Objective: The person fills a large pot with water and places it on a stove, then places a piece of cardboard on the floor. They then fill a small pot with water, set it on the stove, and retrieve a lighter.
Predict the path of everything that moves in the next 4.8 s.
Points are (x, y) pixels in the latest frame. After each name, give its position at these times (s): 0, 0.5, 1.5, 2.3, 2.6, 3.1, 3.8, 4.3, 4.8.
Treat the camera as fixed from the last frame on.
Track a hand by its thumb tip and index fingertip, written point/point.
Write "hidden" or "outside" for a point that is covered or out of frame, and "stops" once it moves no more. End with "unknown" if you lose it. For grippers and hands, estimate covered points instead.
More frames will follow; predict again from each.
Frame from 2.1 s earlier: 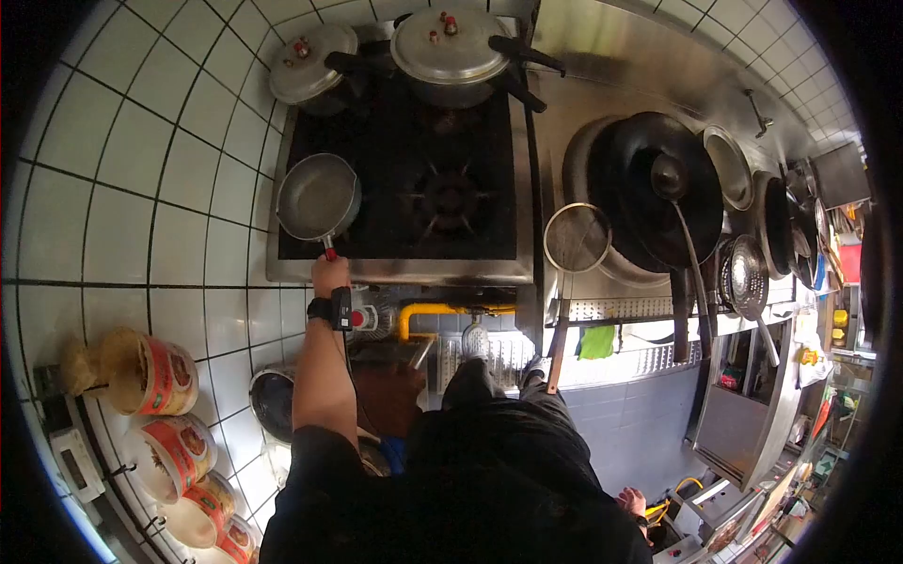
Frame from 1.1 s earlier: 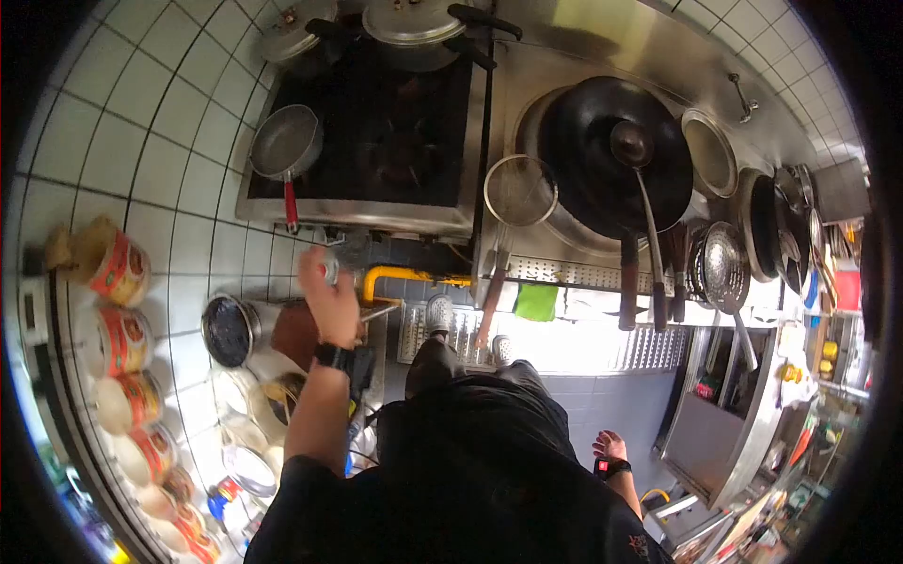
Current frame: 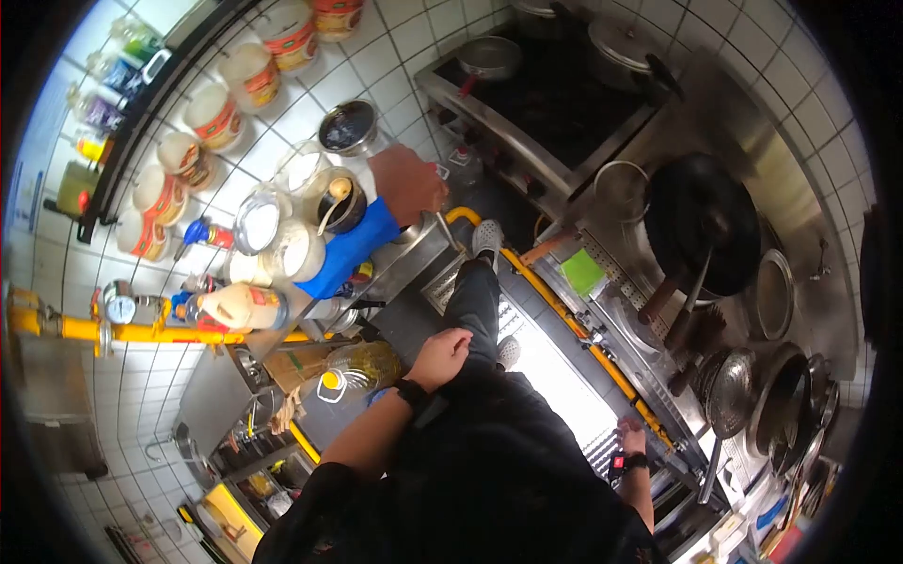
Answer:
flattened brown cardboard: (299, 367) (299, 367) hidden (309, 350) (302, 370) (288, 394) (279, 477) (287, 520) (294, 534)
left hand: (465, 343)/(468, 335) (424, 392)/(426, 385) outside (341, 556)/(345, 554) (342, 551)/(348, 549) (333, 550)/(336, 547) (280, 511)/(284, 502) (303, 557)/(296, 547) outside/(310, 561)
right hand: (621, 423)/(620, 419) (594, 400)/(595, 395) (422, 449)/(426, 438) (301, 366)/(299, 357) (286, 370)/(293, 367) (291, 411)/(297, 412) (294, 522)/(295, 519) (263, 499)/(281, 504) (296, 542)/(297, 534)

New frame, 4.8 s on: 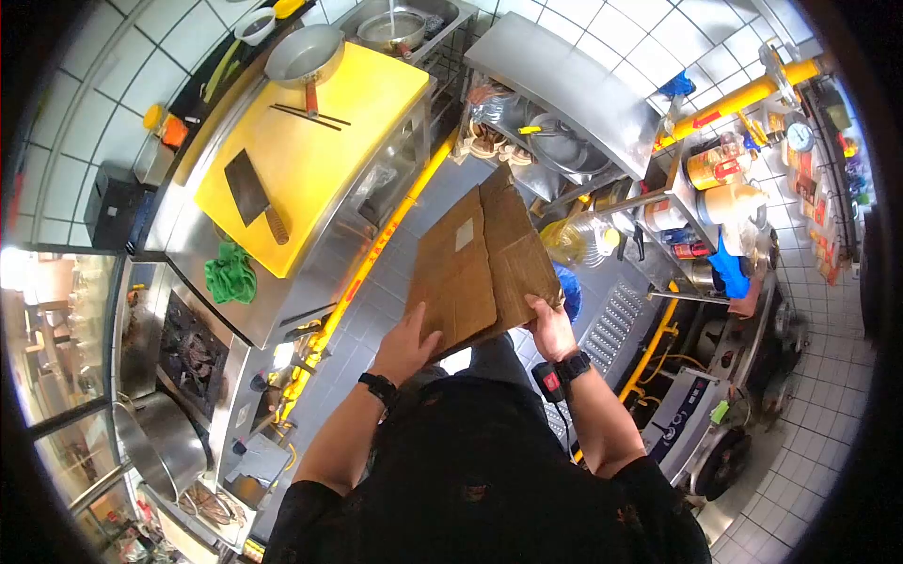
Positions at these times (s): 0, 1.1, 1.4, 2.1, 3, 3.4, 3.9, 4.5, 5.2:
flattened brown cardboard: (480, 264) (477, 284) (455, 246) stops
grey saucepan with brown wooden handle: (305, 56) (305, 56) (305, 56) (305, 56) (305, 56) (305, 56) (316, 50) outside outside
left hand: (442, 342)/(418, 304) (414, 358)/(407, 351) (415, 384)/(409, 381) (477, 365)/(465, 353) (398, 279)/(382, 270) (304, 121)/(285, 120) (335, 81)/(334, 93) (420, 21)/(417, 25) (405, 44)/(403, 50)
right hand: (534, 297)/(528, 286) (566, 250)/(566, 251) (592, 254)/(609, 249) (627, 365)/(626, 364) (606, 308)/(602, 304) (504, 150)/(505, 149) (367, 75)/(367, 83) (412, 15)/(414, 19) outside

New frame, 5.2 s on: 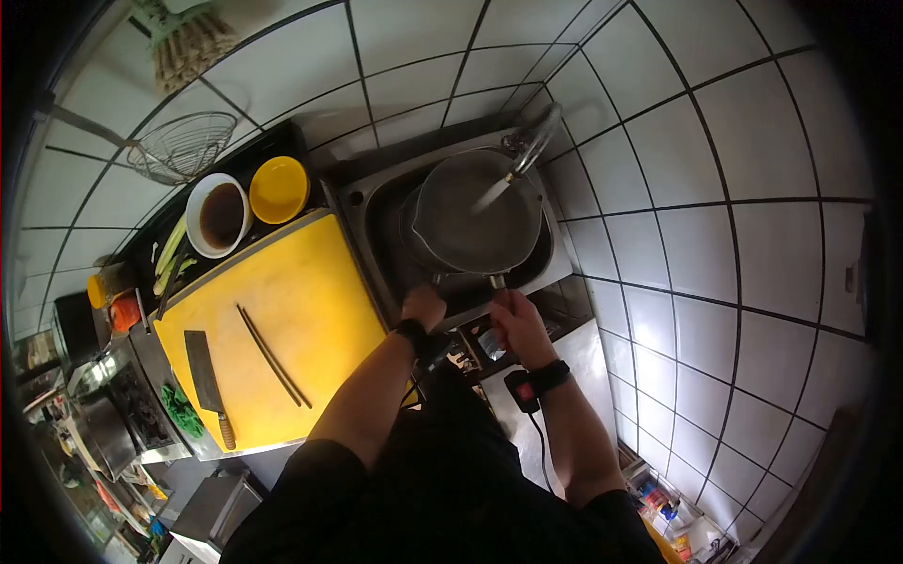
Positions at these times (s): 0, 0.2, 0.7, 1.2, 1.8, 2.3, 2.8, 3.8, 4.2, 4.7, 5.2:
grey saucepan with brown wooden handle: (477, 211) (483, 209) (489, 202) (492, 202) (502, 200) (512, 196) (497, 207) (458, 207) (459, 203) (459, 208) (446, 226)
metal saucepan with red handle: (440, 233) (440, 228) (443, 224) (447, 230) (442, 265) (419, 291) (368, 317) (249, 390) (204, 418) (182, 420) (192, 393)
left hand: (438, 298)/(435, 293) (434, 290)/(433, 294) (437, 287)/(429, 284) (432, 304)/(425, 297) (418, 351)/(408, 345) (391, 387)/(382, 382) (357, 421)/(348, 415) (299, 478)/(293, 476) (261, 491)/(262, 491) (227, 489)/(228, 488) (227, 475)/(226, 473)
right hand: (492, 306)/(497, 307) (497, 305)/(502, 308) (504, 300)/(509, 301) (511, 308)/(513, 307) (526, 316)/(529, 316) (531, 313)/(538, 316) (508, 310)/(512, 314) (431, 279)/(433, 282) (438, 278)/(440, 274) (435, 278)/(448, 255) (437, 299)/(468, 288)

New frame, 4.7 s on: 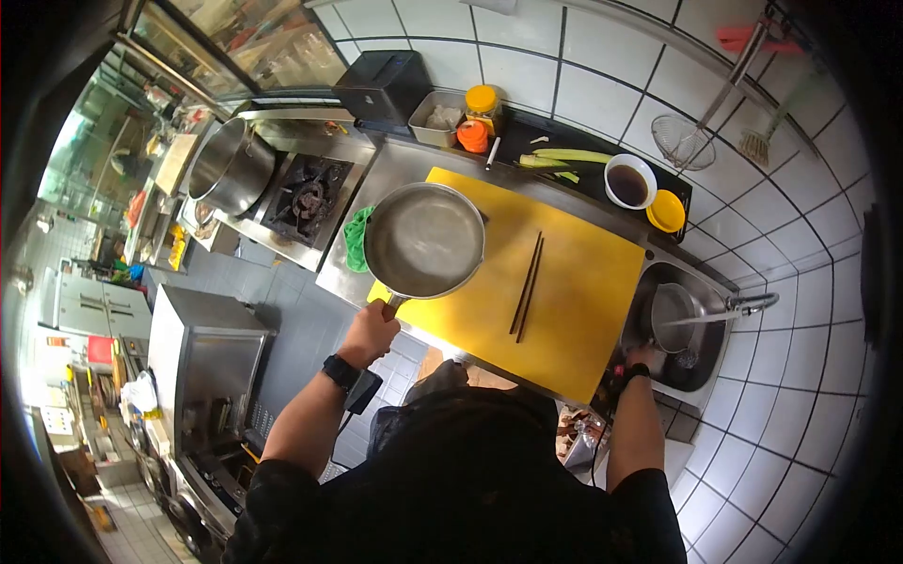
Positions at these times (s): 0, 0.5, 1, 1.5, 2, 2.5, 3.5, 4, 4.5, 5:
metal saucepan with red handle: (425, 241) (468, 238) (560, 280) (652, 323) (683, 322) (681, 321) (627, 313) (474, 257) (335, 206) (301, 187)
left hand: (394, 322)/(391, 324) (424, 314)/(420, 312) (512, 336)/(504, 330) (617, 354)/(612, 346) (657, 345)/(654, 338) (656, 344)/(652, 336) (580, 349)/(575, 341) (406, 316)/(400, 313) (301, 264)/(301, 264) (288, 231)/(286, 235)
right hand: (633, 345)/(649, 339) (648, 352)/(661, 363) (673, 428)/(688, 433) (662, 501)/(678, 504) (637, 527)/(651, 533) (640, 525)/(654, 530) (666, 461)/(688, 459) (630, 386)/(656, 376) (587, 366)/(618, 358) (599, 415)/(632, 405)

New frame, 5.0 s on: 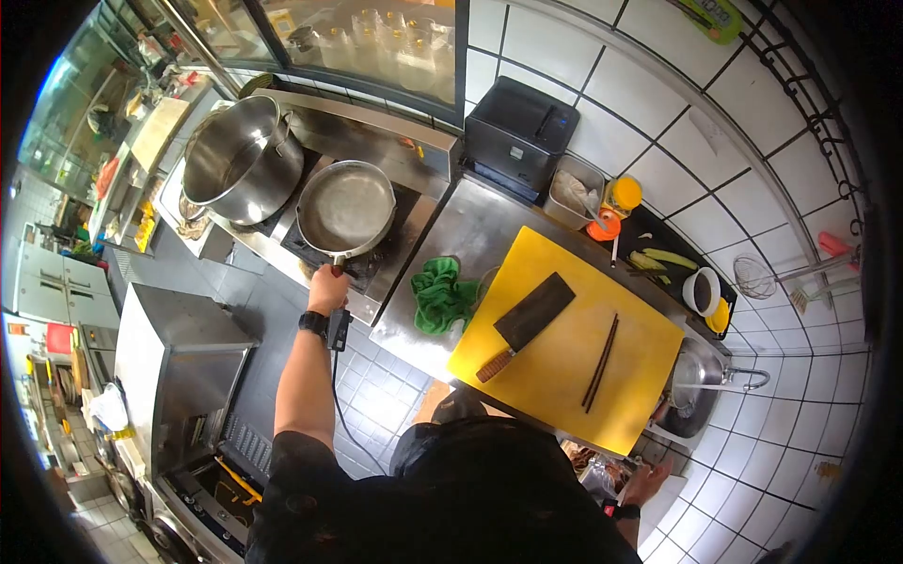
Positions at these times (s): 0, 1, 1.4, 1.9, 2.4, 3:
long orange gas lighter: hidden outside outside outside (497, 1) (579, 379)
left hand: (345, 277)/(341, 281) (337, 257)/(301, 238) (402, 389)/(391, 354) (378, 412)/(367, 391) (384, 400)/(363, 377) (569, 403)/(574, 385)
right hand: (647, 469)/(670, 460) (649, 396)/(670, 380) (629, 7)/(612, 7) outside outside/(566, 10) (624, 405)/(614, 405)

